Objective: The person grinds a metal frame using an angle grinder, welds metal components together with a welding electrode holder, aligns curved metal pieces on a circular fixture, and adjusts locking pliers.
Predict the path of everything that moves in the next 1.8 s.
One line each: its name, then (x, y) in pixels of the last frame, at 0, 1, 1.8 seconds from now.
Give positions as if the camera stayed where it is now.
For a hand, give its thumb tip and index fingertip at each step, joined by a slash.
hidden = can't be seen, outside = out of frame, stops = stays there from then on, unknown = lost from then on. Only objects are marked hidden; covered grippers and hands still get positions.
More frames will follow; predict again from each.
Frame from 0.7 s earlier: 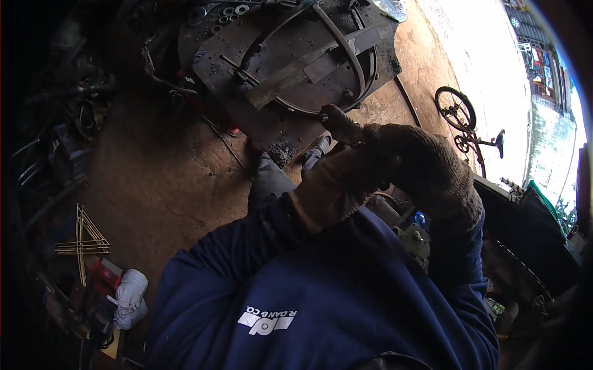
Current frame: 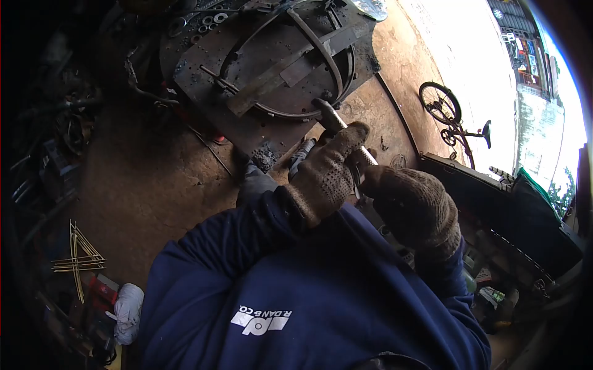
left hand: (359, 137)/(364, 135) (360, 133)/(356, 129) (342, 130)/(349, 130)
right hand: (378, 203)/(365, 178) (393, 187)/(398, 161) (351, 196)/(341, 165)

